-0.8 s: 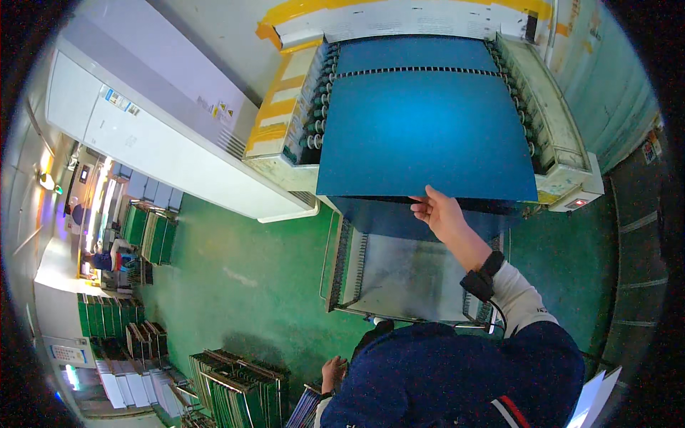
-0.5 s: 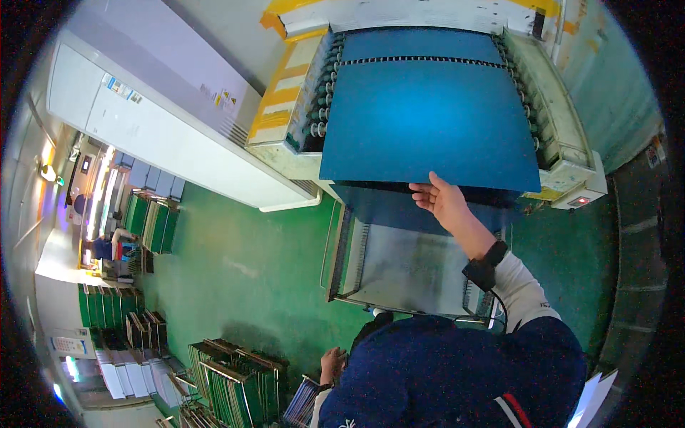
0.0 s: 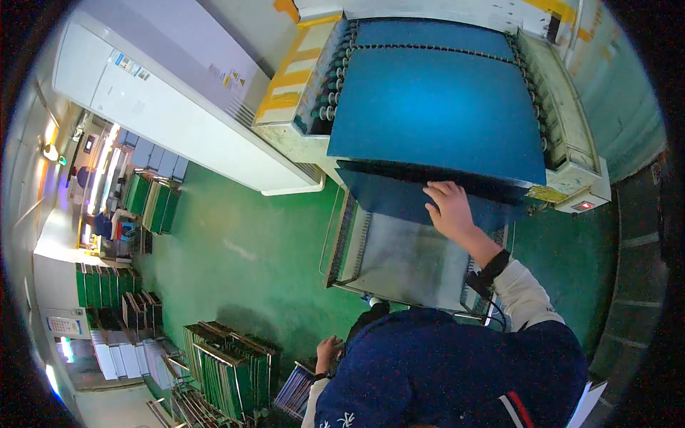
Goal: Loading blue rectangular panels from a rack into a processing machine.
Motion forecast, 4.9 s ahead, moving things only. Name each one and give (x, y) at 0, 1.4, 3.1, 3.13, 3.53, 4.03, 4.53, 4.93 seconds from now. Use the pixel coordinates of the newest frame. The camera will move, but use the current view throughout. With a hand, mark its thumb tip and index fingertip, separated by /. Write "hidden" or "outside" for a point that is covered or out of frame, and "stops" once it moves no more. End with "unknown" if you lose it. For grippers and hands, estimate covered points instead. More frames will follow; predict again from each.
right hand: (432, 207)/(430, 190) (432, 208)/(438, 205) (432, 202)/(440, 196) stops

